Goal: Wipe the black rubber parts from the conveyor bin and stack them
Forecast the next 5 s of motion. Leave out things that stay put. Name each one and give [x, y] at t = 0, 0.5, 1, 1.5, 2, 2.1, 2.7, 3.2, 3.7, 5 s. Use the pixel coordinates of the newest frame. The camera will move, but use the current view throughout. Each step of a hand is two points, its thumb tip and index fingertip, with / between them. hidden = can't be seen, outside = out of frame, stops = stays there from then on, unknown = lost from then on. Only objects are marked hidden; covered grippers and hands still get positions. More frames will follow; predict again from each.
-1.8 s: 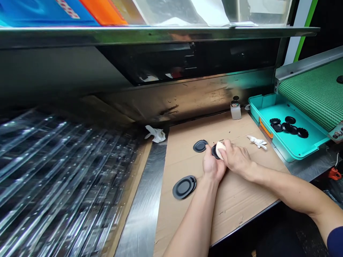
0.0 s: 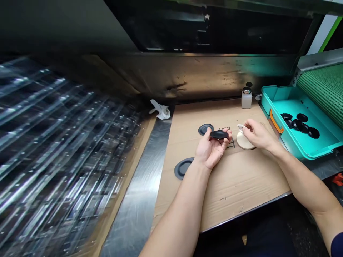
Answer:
black round rubber part: [219, 134] [229, 141] [234, 146] [229, 138] [222, 138] [197, 151] [193, 169] hidden hidden [183, 171]
black round rubber part: hidden hidden hidden hidden hidden hidden outside outside [333, 88] [223, 138]
cream half-round sponge: [244, 142] [244, 142] [244, 142] [244, 142] [244, 142] [244, 142] [244, 142] [244, 142] [244, 142] [228, 136]
small white cloth: [242, 128] [240, 134] [241, 139] [251, 128] [254, 128] [254, 128] hidden hidden hidden [261, 135]
left hand: [210, 128]/[225, 126] [222, 131]/[235, 132] [230, 131]/[237, 138] [240, 140]/[219, 120] [228, 135]/[219, 127] [190, 139]/[196, 146] [188, 155]/[185, 158] [342, 91]/[337, 85] outside/[341, 80] [224, 131]/[231, 129]
right hand: [243, 128]/[243, 130] [235, 134]/[234, 137] [237, 140]/[240, 144] [249, 127]/[250, 131] [255, 127]/[254, 126] [254, 127]/[254, 126] [252, 130]/[252, 128] unknown

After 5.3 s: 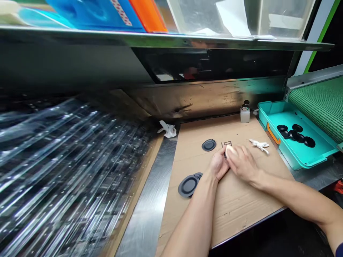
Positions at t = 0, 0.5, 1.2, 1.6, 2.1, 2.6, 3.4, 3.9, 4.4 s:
black round rubber part: [226, 153] [227, 152] [228, 153] [231, 150] [223, 146] [228, 153] [232, 155] [238, 160] [238, 159]
cream half-round sponge: [229, 151] [231, 152] [230, 149] [235, 141] [244, 150] stops
small white cloth: [259, 146] [259, 146] [259, 146] [259, 146] [254, 141] [238, 144] [238, 149] [237, 148] [238, 146]
left hand: [228, 144]/[234, 142] [226, 142]/[232, 141] [227, 142]/[235, 140] [226, 143]/[234, 141] [215, 143]/[223, 137] [221, 143]/[236, 146] [226, 142]/[240, 148] [234, 143]/[243, 154] [236, 144]/[243, 158]
right hand: [229, 153]/[227, 144] [231, 152]/[229, 141] [232, 147]/[233, 144] [234, 146]/[235, 143] [252, 140]/[254, 138] [237, 145]/[234, 146] [235, 149]/[235, 154] [239, 153]/[243, 158] [240, 153]/[244, 158]

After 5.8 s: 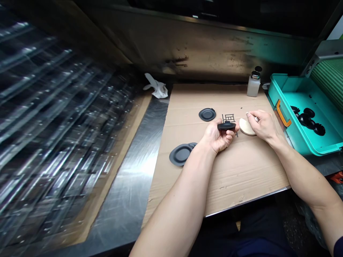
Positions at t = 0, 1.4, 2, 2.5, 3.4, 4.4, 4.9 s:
black round rubber part: [226, 126] [231, 133] [232, 133] [229, 129] [197, 120] [202, 113] [200, 114]
black round rubber part: hidden hidden hidden hidden hidden [293, 124] [281, 117]
small white cloth: [252, 116] [244, 125] [245, 126] [253, 128] [265, 131] stops
left hand: [223, 120]/[236, 121] [229, 121]/[242, 127] [230, 120]/[243, 128] [244, 127]/[228, 114] [196, 103]/[202, 119] [228, 110]/[213, 106] unknown
right hand: [248, 114]/[247, 120] [246, 120]/[246, 125] [240, 124]/[239, 126] [254, 117]/[254, 117] [236, 134]/[237, 128] [232, 134]/[234, 128] [234, 134]/[233, 133]

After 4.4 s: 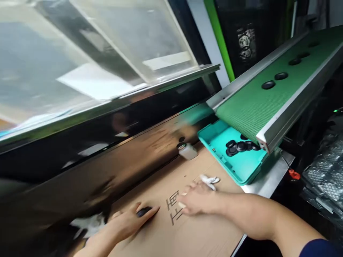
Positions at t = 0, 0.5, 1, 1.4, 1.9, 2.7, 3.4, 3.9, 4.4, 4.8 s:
black round rubber part: [242, 146] [221, 155] [189, 168] [162, 199] [201, 183] [184, 187] [188, 189] [185, 191] [182, 194] [185, 195]
cream half-round sponge: [182, 203] [178, 207] [172, 212] [166, 218] stops
small white cloth: [210, 181] [210, 181] [210, 181] [205, 170] [177, 142] [162, 178] [169, 194] [171, 205] [167, 208] [185, 193]
right hand: [182, 210]/[184, 200] [190, 203]/[188, 204] unknown

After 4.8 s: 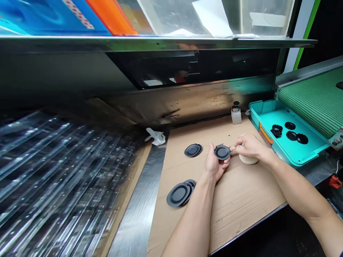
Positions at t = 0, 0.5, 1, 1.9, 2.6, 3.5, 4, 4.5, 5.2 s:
black round rubber part: [222, 152] [215, 152] [215, 152] [229, 159] [229, 159] [230, 159] [216, 153] [225, 152] [225, 150]
cream half-round sponge: [248, 159] [248, 159] [248, 159] hidden hidden hidden [243, 161] [226, 143] [234, 142]
small white cloth: [234, 149] [234, 151] [243, 142] hidden hidden hidden [258, 138] stops
left hand: [212, 143]/[227, 147] [205, 144]/[214, 145] [207, 146]/[217, 146] [222, 143]/[233, 159] [223, 143]/[233, 158] [224, 144]/[233, 157] [210, 149]/[224, 147] [214, 145]/[224, 141] [218, 145]/[223, 143]
right hand: [237, 149]/[234, 151] [236, 152]/[238, 150] [244, 142]/[246, 142] [230, 152]/[231, 154] [230, 152]/[231, 154] [231, 152]/[231, 155] [241, 161]/[239, 154] [225, 146]/[226, 144] [232, 144]/[234, 143]

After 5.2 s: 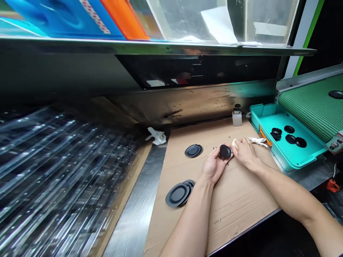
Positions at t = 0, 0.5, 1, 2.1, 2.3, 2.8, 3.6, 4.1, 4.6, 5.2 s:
black round rubber part: [225, 152] [215, 151] [216, 151] [221, 152] [218, 151] [222, 149] [225, 150] [230, 150] [208, 151] [216, 153]
cream half-round sponge: [235, 144] [224, 144] [226, 148] [236, 142] [237, 141] [239, 140] [239, 149] [240, 156] [230, 157] [231, 147]
small white cloth: [258, 141] [258, 141] [258, 141] [258, 141] [258, 141] [258, 141] [224, 149] [238, 138] [258, 150] [258, 150]
left hand: [219, 147]/[224, 145] [207, 146]/[217, 141] [208, 147]/[216, 142] [214, 147]/[220, 142] [212, 148]/[219, 142] [228, 152]/[213, 139] [231, 153]/[221, 137] [235, 153]/[223, 138] [206, 145]/[201, 140] [215, 146]/[211, 147]
right hand: [232, 146]/[234, 145] [224, 152]/[222, 144] [225, 155]/[222, 148] [236, 143]/[239, 139] [236, 142]/[239, 138] [237, 141]/[239, 136] [227, 152]/[224, 154] [238, 140]/[237, 141] [231, 161]/[228, 155] [231, 151]/[232, 148]

